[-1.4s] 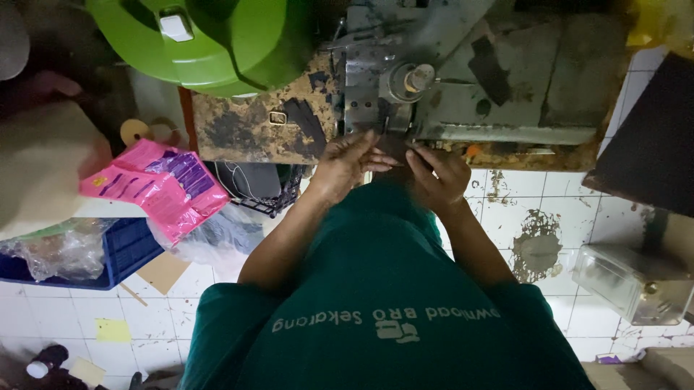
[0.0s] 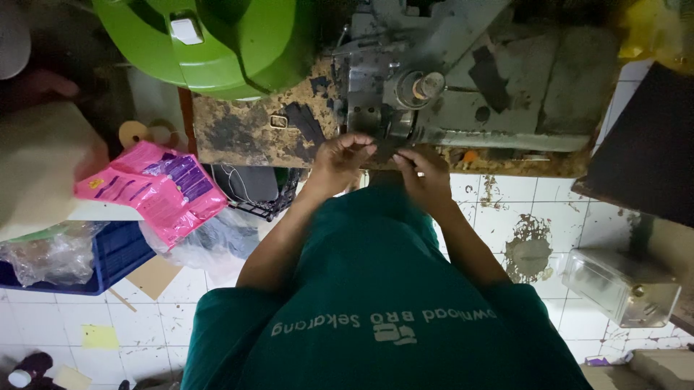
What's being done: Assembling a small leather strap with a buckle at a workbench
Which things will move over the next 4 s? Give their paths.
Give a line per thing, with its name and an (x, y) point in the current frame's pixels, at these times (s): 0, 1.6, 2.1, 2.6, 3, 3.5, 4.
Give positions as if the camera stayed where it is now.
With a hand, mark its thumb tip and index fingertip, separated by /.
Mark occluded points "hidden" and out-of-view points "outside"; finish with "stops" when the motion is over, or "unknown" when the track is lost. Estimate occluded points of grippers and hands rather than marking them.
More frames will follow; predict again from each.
dark leather strip: (387, 149) (486, 91) (489, 84) stops
dark leather strip: (308, 126) (306, 125) (312, 131) (317, 138) (371, 142) (375, 139) (376, 136)
left hand: (377, 149)/(378, 140) (302, 119)/(282, 101) (302, 126)/(296, 113) (319, 127)/(317, 124) (363, 128)/(366, 123) (369, 119)/(370, 117) (371, 115)/(371, 113)
right hand: (395, 159)/(398, 153) (478, 102)/(487, 78) (391, 147)/(396, 132) (367, 160)/(368, 145) (364, 152)/(365, 153) (370, 140)/(370, 154) (371, 140)/(370, 150)

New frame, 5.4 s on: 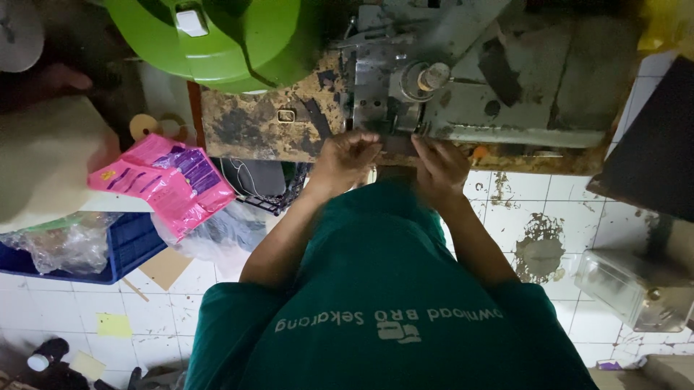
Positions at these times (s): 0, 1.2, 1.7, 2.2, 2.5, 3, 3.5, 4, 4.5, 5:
dark leather strip: (396, 144) (379, 140) (380, 141) (382, 133) (385, 130) (386, 131) (399, 135) (399, 143) (406, 138) (514, 89)
left hand: (378, 148)/(380, 140) (376, 149)/(374, 146) (378, 159)/(371, 159) (380, 124)/(379, 118) (372, 115)/(376, 115) (372, 116)/(375, 114) (389, 123)/(391, 128) (362, 134)/(385, 138) (390, 143)/(392, 130) (328, 135)/(328, 141)
right hand: (424, 152)/(410, 138) (388, 135)/(390, 138) (387, 136)/(392, 133) (385, 138)/(390, 131) (394, 132)/(395, 133) (395, 131)/(398, 131) (416, 140)/(416, 139) (426, 155)/(414, 143) (427, 147)/(424, 142) (511, 84)/(518, 75)

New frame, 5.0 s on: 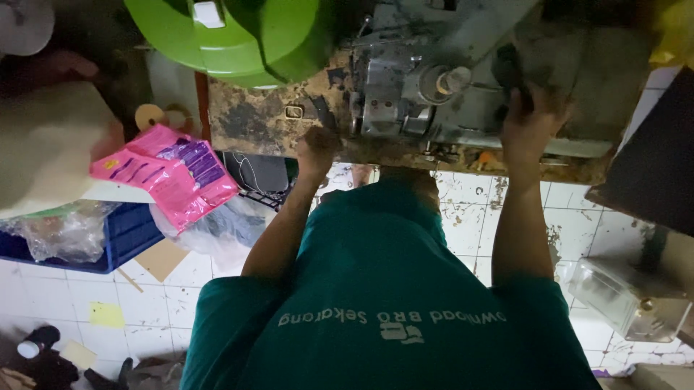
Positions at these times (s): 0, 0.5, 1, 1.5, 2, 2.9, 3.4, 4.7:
dark leather strip: (523, 95) (513, 83) stops
dark leather strip: (324, 114) (325, 115) (385, 144) (398, 130) (400, 128) (421, 150) (421, 149) (405, 131)
left hand: (333, 133)/(333, 139) (332, 130)/(321, 127) (379, 137)/(384, 132) (387, 114)/(389, 111) (396, 113)/(389, 113) (390, 149)/(397, 144) (403, 150)/(404, 138) (388, 118)/(386, 113)
right hand: (520, 90)/(528, 81) (491, 105)/(506, 91) (374, 157)/(380, 141) (390, 136)/(381, 140) (391, 135)/(385, 132) (430, 159)/(424, 137) (403, 161)/(410, 155) (401, 133)/(404, 136)

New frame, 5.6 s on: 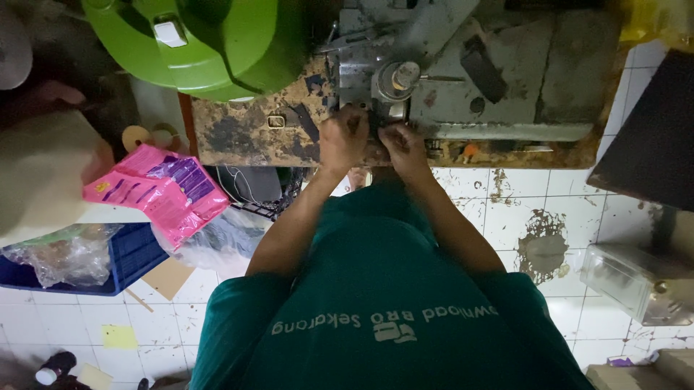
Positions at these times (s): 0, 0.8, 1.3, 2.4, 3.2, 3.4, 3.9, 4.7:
dark leather strip: (373, 128) (374, 126) (375, 129) (371, 130) (390, 142) (391, 145) (397, 143) (485, 81)
left hand: (367, 117)/(366, 113) (365, 113)/(364, 113) (365, 120)/(366, 117) (367, 114)/(367, 111) (373, 131)/(385, 143) (368, 136)/(386, 146) (389, 148)/(393, 150) (309, 124)/(299, 113)
right hand: (381, 129)/(381, 133) (382, 127)/(379, 127) (381, 133)/(382, 130) (382, 125)/(378, 133) (410, 149)/(403, 137) (412, 150)/(402, 145) (413, 143)/(405, 141) (440, 111)/(448, 97)

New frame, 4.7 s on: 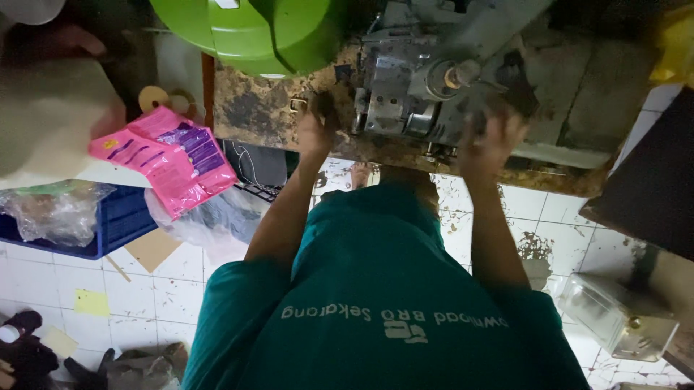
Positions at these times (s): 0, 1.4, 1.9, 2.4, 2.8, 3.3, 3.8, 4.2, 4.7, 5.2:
dark leather strip: (323, 110) (391, 132) (392, 129) (399, 136) (411, 144) (408, 144) (398, 141) (395, 130) stops
left hand: (328, 114)/(320, 101) (395, 121)/(395, 118) (393, 112)/(395, 110) (399, 115)/(396, 117) (392, 125)/(402, 145) (394, 146)/(397, 147) (394, 136)/(397, 132) (391, 117)/(390, 116) (389, 115)/(389, 115) (397, 117)/(394, 117)
right hand: (467, 120)/(479, 106) (390, 135)/(386, 144) (395, 131)/(388, 138) (409, 133)/(404, 139) (425, 150)/(420, 136) (419, 152)/(418, 146) (397, 155)/(404, 150) (402, 133)/(399, 143) (401, 130)/(400, 139) (408, 131)/(407, 137)

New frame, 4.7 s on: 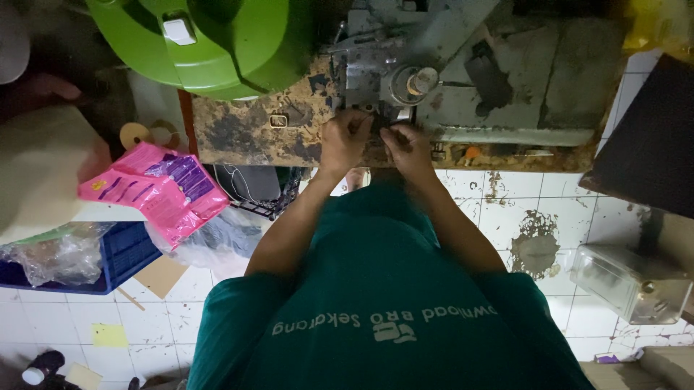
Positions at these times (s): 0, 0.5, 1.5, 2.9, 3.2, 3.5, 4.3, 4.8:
dark leather strip: (377, 130) (381, 132) (391, 154) (369, 172) (357, 186) (348, 195) (320, 216) (323, 216)
left hand: (368, 118)/(368, 117) (376, 119)/(373, 119) (378, 157)/(380, 153) (343, 174)/(343, 176) (329, 191)/(334, 191) (316, 203)/(322, 201) (303, 227)/(286, 202) (306, 234)/(287, 205)
right hand: (383, 130)/(383, 139) (391, 130)/(390, 136) (407, 159)/(396, 158) (391, 164)/(390, 169) (378, 176)/(384, 175) (375, 182)/(377, 189) (357, 204)/(342, 206) (345, 204)/(342, 184)

